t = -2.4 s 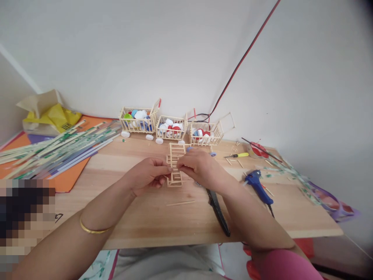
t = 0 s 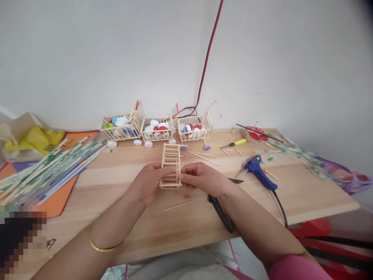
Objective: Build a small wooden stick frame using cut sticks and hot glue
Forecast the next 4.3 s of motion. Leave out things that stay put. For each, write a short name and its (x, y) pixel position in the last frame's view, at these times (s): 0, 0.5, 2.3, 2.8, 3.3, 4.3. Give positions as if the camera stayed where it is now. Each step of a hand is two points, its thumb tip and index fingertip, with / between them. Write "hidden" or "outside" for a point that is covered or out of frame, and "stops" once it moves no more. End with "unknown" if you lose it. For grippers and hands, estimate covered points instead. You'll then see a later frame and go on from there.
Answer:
left hand: (178, 169)/(174, 175) (178, 169)/(174, 175) (170, 174)/(171, 176) (170, 174)/(170, 175) (170, 175)/(169, 177) (178, 170)/(178, 173)
right hand: (178, 179)/(184, 185) (177, 180)/(183, 186) (175, 170)/(178, 174) (175, 171)/(178, 174) (182, 165)/(181, 173) (182, 178)/(176, 175)

